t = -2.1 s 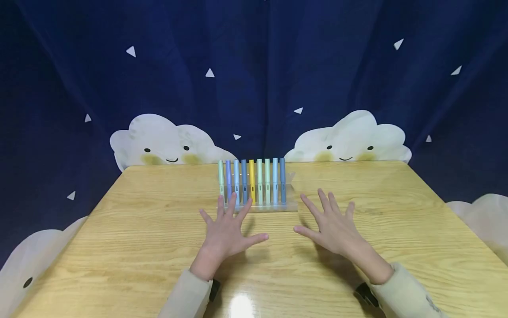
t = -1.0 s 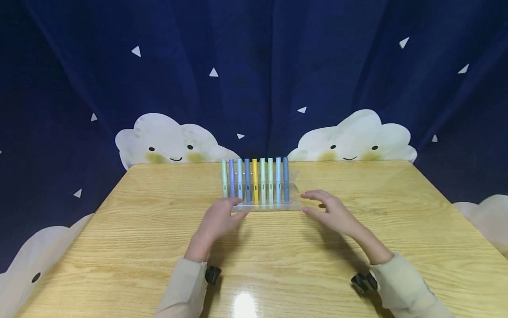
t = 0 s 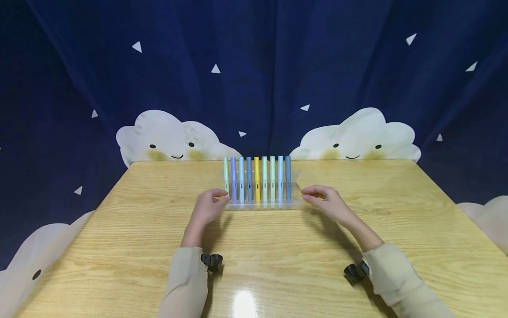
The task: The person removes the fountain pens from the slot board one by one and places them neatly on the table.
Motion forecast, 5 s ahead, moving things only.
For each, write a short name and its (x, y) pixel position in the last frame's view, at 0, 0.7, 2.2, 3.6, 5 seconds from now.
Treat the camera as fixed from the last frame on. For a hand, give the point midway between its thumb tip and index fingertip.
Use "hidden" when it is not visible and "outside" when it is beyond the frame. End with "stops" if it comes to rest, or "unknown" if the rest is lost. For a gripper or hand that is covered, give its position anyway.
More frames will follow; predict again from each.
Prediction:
dark blue fountain pen: (288, 178) (288, 178) (288, 178) (293, 172) (306, 182)
right hand: (305, 194) (303, 188) (289, 182) (294, 172) (311, 175)

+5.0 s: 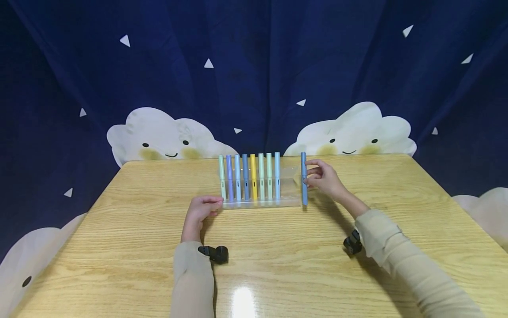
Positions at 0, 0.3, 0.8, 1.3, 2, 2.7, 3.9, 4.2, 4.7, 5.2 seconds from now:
dark blue fountain pen: (304, 179) (305, 185) (304, 189) (303, 191) (302, 193) stops
right hand: (308, 172) (308, 177) (307, 183) (304, 186) (303, 188) (306, 183) (292, 175) (286, 177) (279, 179) (277, 179)

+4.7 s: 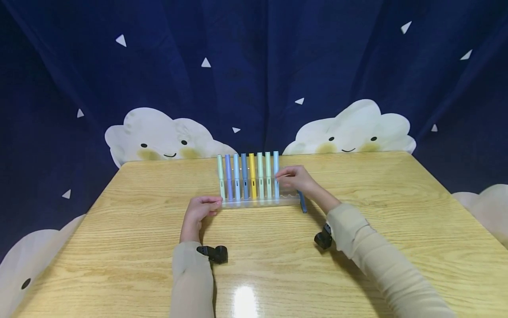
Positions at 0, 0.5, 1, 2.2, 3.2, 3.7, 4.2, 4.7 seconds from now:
light blue fountain pen: (276, 175) (276, 175) (276, 174) (290, 170) (307, 180) (310, 186) (309, 190) (309, 192)
right hand: (278, 178) (276, 178) (276, 176) (290, 169) (307, 174) (309, 180) (309, 186) (308, 187)

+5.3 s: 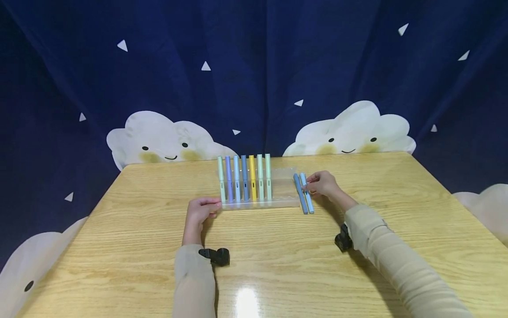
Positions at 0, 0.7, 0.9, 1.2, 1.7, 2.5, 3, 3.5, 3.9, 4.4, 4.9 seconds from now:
mint green fountain pen: (268, 178) (268, 178) (268, 178) (268, 178) (268, 178) (268, 178) (268, 178) (268, 178) (269, 177) (273, 173) (282, 175)
right hand: (308, 185) (309, 172) (306, 171) (298, 174) (284, 178) (271, 178) (268, 179) (268, 179) (269, 178) (274, 173) (282, 173)

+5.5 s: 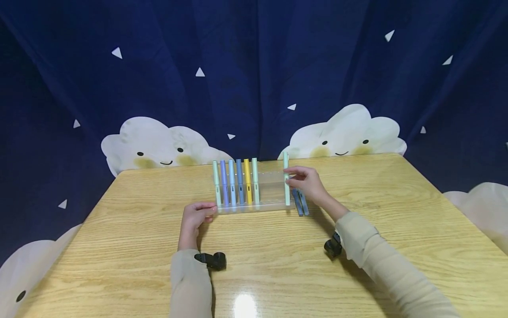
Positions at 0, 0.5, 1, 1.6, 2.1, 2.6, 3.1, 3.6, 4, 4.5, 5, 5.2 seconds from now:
mint green fountain pen: (287, 179) (296, 180) (303, 183) (309, 189) (307, 193) (308, 195) (306, 188) stops
right hand: (287, 176) (296, 177) (305, 178) (311, 182) (310, 188) (309, 190) (310, 187) (305, 179) (296, 178) (280, 180) (265, 182) (261, 182)

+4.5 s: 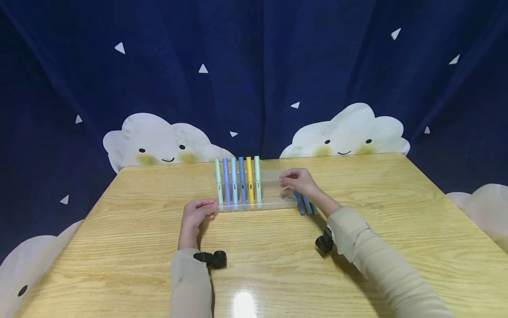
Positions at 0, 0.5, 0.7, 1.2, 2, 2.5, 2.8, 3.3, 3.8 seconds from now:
mint green fountain pen: (258, 179) (258, 179) (258, 179) (258, 179) (259, 180) (262, 177) (266, 174) (274, 176) (289, 176)
right hand: (283, 179) (268, 181) (264, 181) (258, 181) (259, 180) (263, 177) (267, 174) (275, 175) (289, 173)

